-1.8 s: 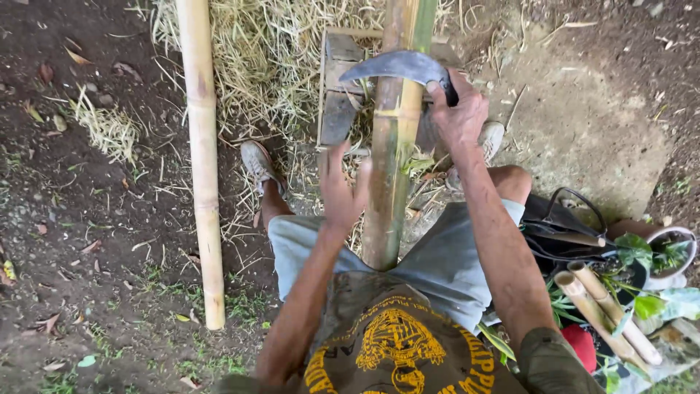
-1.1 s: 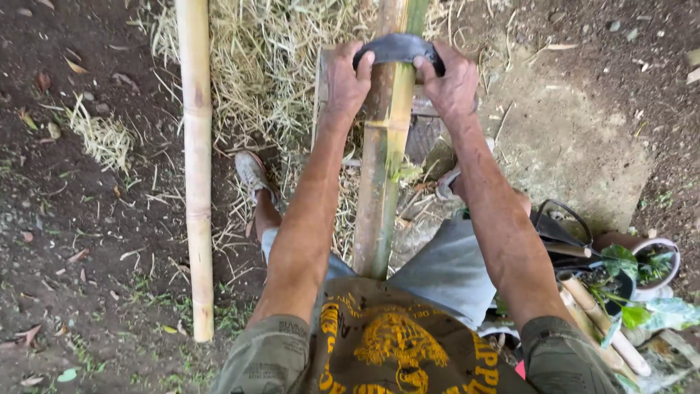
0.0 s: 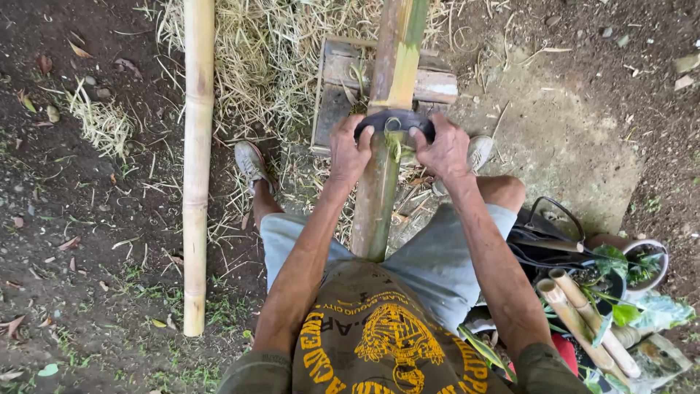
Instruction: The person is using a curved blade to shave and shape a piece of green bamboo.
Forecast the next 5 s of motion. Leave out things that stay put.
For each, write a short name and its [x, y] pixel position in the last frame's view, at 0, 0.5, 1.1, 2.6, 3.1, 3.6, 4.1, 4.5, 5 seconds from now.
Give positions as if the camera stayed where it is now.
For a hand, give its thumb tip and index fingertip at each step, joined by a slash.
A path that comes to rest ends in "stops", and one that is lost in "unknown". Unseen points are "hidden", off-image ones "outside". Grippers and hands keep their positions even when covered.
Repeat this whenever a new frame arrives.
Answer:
curved metal blade: [396, 120] [404, 35] [394, 110] [398, 114] [398, 75] [397, 28] [386, 123] [390, 83] [390, 112]
left hand: [370, 131]/[367, 122] [381, 44]/[371, 34] [372, 114]/[364, 105] [371, 121]/[366, 115] [371, 85]/[364, 78] [372, 36]/[364, 30] [360, 128]/[355, 123] [366, 90]/[357, 81] [365, 117]/[357, 112]
right hand: [414, 131]/[431, 126] [413, 48]/[442, 53] [403, 121]/[429, 123] [405, 125]/[425, 126] [407, 86]/[435, 87] [407, 40]/[435, 40] [394, 131]/[420, 127] [400, 95]/[427, 96] [399, 119]/[424, 123]

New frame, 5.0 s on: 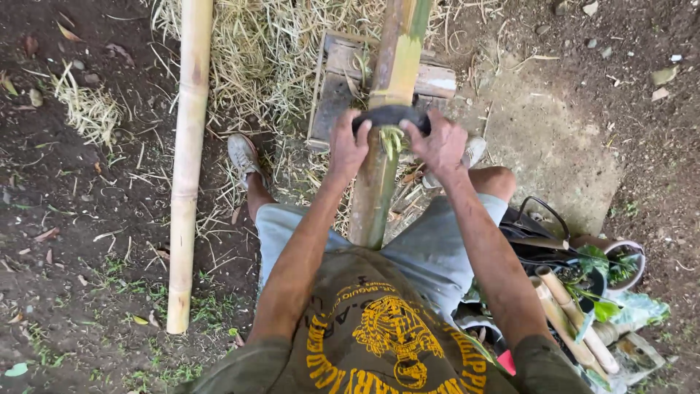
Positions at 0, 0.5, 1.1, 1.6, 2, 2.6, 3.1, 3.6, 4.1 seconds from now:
curved metal blade: [393, 115] [394, 121] [397, 140] [387, 96] [380, 131] [397, 81] [404, 61] [413, 29] outside
thick green and tan bamboo pole: [390, 96] [390, 96] [390, 96] [390, 96] [391, 109] [410, 73] stops
left hand: [367, 120]/[360, 114] [370, 131]/[363, 126] [370, 147]/[363, 138] [381, 200]/[382, 186] [394, 211]/[360, 197] [379, 128]/[364, 106] [392, 64]/[384, 43] [396, 30]/[389, 12] outside
right hand: [401, 123]/[426, 127] [404, 130]/[425, 129] [403, 150]/[426, 152] [402, 113]/[412, 117] [394, 141]/[398, 126] [412, 96]/[428, 111] [408, 75]/[425, 86] [422, 42]/[430, 45] [426, 14]/[440, 12]

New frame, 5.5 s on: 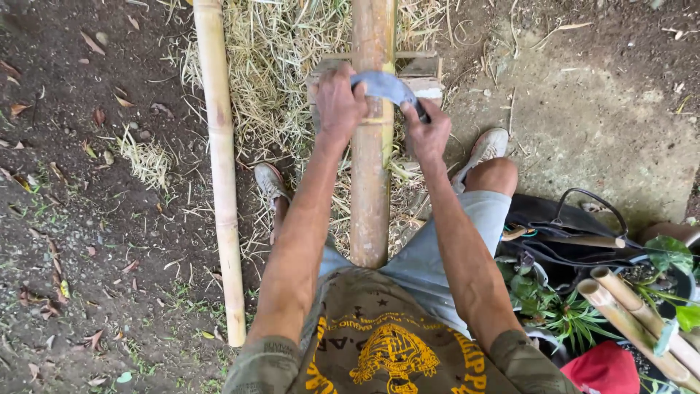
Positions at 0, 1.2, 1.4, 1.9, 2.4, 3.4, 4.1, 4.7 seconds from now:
curved metal blade: [384, 84] [396, 155] [393, 138] [389, 79] [396, 125] [394, 86] [393, 113] [399, 107]
left hand: [362, 89]/[353, 79] [375, 157]/[364, 149] [367, 142]/[360, 127] [367, 81]/[360, 66] [371, 130]/[366, 119] [372, 85]/[368, 73] [370, 116]/[369, 110] [373, 106]/[369, 96]
right hand: [402, 105]/[411, 101] [412, 173]/[419, 172] [410, 154]/[422, 151] [410, 105]/[420, 101] [413, 150]/[425, 146] [399, 102]/[420, 113] [398, 132]/[422, 138] [404, 123]/[428, 129]

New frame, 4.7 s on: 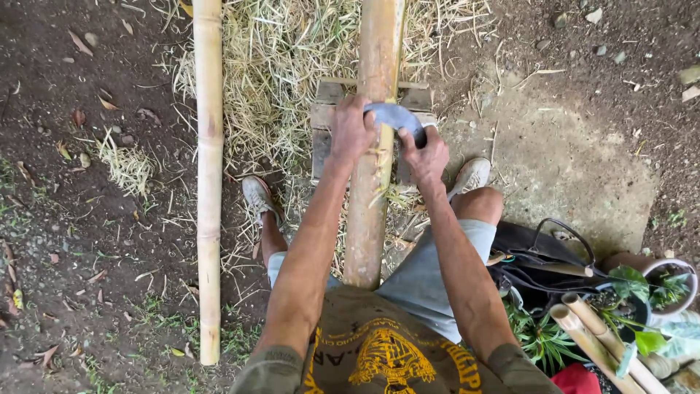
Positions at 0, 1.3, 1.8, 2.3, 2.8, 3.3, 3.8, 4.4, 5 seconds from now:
curved metal blade: [395, 115] [392, 168] [395, 152] [398, 151] [394, 160] [392, 178] [392, 108] [394, 176] [391, 110]
left hand: [371, 112]/[367, 102] [370, 172]/[365, 164] [373, 156]/[369, 145] [375, 154]/[372, 146] [369, 165]/[366, 159] [370, 182]/[364, 175] [369, 112]/[364, 105] [370, 177]/[367, 171] [367, 115]/[364, 111]
right hand: [398, 130]/[420, 138] [398, 180]/[419, 185] [402, 164]/[421, 169] [400, 163]/[421, 169] [398, 172]/[420, 176] [398, 184]/[418, 187] [395, 122]/[421, 127] [402, 184]/[423, 186] [398, 123]/[423, 127]

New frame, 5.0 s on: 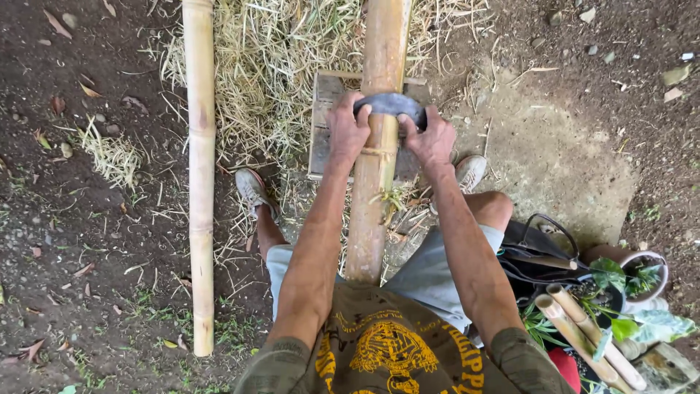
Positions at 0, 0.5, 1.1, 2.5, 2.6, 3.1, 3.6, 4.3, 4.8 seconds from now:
curved metal blade: [392, 104] [392, 139] [392, 141] [383, 152] [385, 144] [394, 144] [391, 158] [388, 138] [393, 141]
left hand: [367, 109]/[364, 104] [367, 139]/[364, 133] [367, 142]/[362, 134] [359, 158]/[352, 150] [363, 148]/[355, 139] [371, 150]/[367, 141] [367, 162]/[365, 159] [362, 142]/[357, 134] [369, 146]/[364, 143]
right hand: [398, 117]/[423, 122] [398, 146]/[422, 145] [401, 148]/[424, 148] [396, 163]/[418, 159] [397, 152]/[421, 154] [405, 154]/[427, 146] [404, 168]/[422, 160] [398, 149]/[423, 144] [401, 151]/[423, 151]

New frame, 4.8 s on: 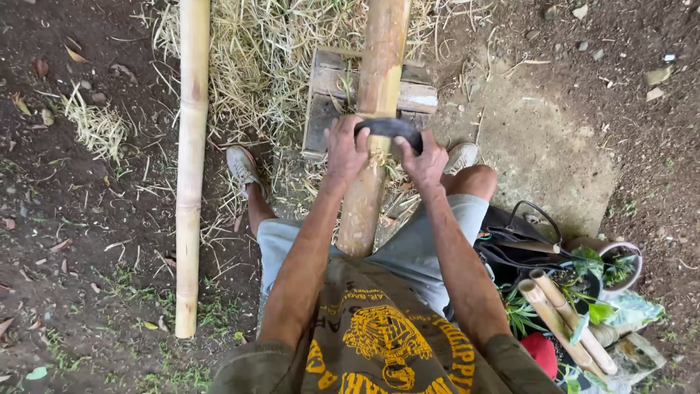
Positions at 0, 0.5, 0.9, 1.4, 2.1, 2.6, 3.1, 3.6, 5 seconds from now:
curved metal blade: [389, 127] [387, 138] [394, 81] [400, 68] [391, 83] [390, 97] [389, 108] [384, 124] [382, 139]
left hand: [366, 130]/[361, 127] [364, 146]/[360, 139] [370, 83]/[364, 73] [375, 70]/[370, 58] [365, 85]/[360, 76] [364, 101]/[357, 93] [366, 106]/[360, 104] [360, 129]/[356, 122] [358, 141]/[352, 139]
right hand: [397, 137]/[417, 139] [396, 150]/[417, 151] [403, 94]/[427, 101] [405, 83]/[427, 90] [399, 97]/[423, 99] [399, 107]/[425, 115] [399, 120]/[424, 121] [394, 136]/[420, 128] [391, 147]/[414, 147]

